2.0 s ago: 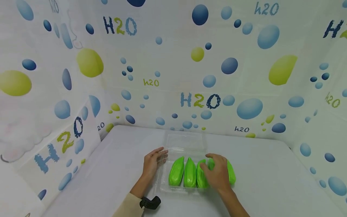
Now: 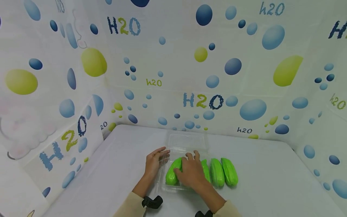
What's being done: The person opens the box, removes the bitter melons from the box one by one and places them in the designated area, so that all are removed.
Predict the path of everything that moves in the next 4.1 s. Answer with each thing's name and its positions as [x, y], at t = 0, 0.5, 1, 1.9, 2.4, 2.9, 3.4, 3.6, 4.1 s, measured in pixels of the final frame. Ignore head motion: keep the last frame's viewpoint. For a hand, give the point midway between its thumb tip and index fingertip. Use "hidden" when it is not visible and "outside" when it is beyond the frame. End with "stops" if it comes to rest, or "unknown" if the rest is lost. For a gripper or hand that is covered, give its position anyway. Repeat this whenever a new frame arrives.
green bitter melon: [173, 172] [169, 171] [167, 171] [167, 171] [168, 170] [168, 169] [171, 160] [173, 158] [177, 157]
right hand: [175, 164] [167, 162] [164, 162] [165, 163] [164, 163] [166, 159] [168, 153] [169, 151] [172, 152]

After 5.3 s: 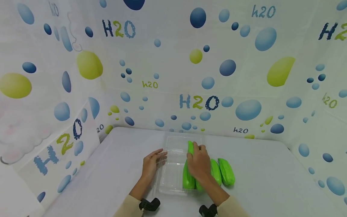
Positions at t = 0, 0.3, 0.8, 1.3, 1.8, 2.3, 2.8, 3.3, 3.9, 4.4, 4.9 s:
green bitter melon: [191, 151] [195, 150] [202, 150] [218, 151] [228, 154] [234, 157] [237, 160] [236, 163] [236, 166] [235, 169] [235, 170]
right hand: [187, 146] [191, 146] [199, 146] [213, 146] [224, 149] [231, 152] [233, 156] [230, 159] [231, 159] stops

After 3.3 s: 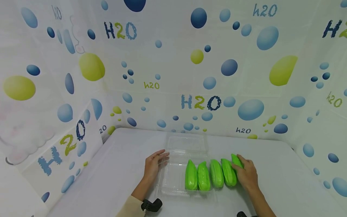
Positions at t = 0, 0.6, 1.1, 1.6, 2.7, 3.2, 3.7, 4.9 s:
green bitter melon: [237, 164] [238, 167] [237, 169] [236, 171] [239, 174] stops
right hand: [232, 159] [234, 160] [235, 159] [236, 160] [236, 157] [229, 152] [218, 149] [188, 158]

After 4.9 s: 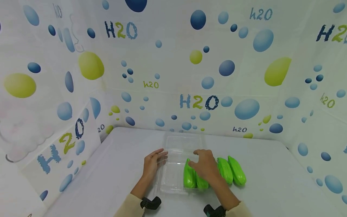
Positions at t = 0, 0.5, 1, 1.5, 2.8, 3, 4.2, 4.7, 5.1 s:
green bitter melon: [189, 174] [189, 174] [187, 174] [183, 172] [178, 170] [177, 170] [179, 165] [183, 161] [186, 159]
right hand: [187, 157] [185, 162] [180, 165] [176, 168] [175, 172] [175, 172] [175, 168] [178, 162] [182, 157]

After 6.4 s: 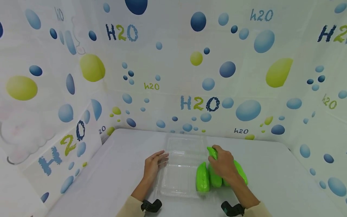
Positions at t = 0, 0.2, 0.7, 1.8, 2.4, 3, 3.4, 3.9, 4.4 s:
green bitter melon: [213, 154] [217, 154] [228, 154] [245, 159] [252, 164] [251, 168] [248, 171] stops
right hand: [207, 151] [212, 151] [222, 152] [239, 155] [245, 156] [244, 159] [241, 161] [242, 160] [244, 159]

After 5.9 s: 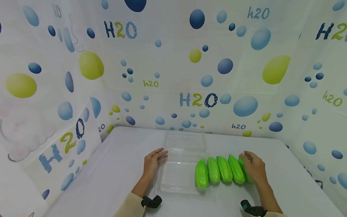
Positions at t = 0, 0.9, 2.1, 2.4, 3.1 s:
right hand: [240, 152] [225, 148] [196, 162] [192, 163] [186, 170]

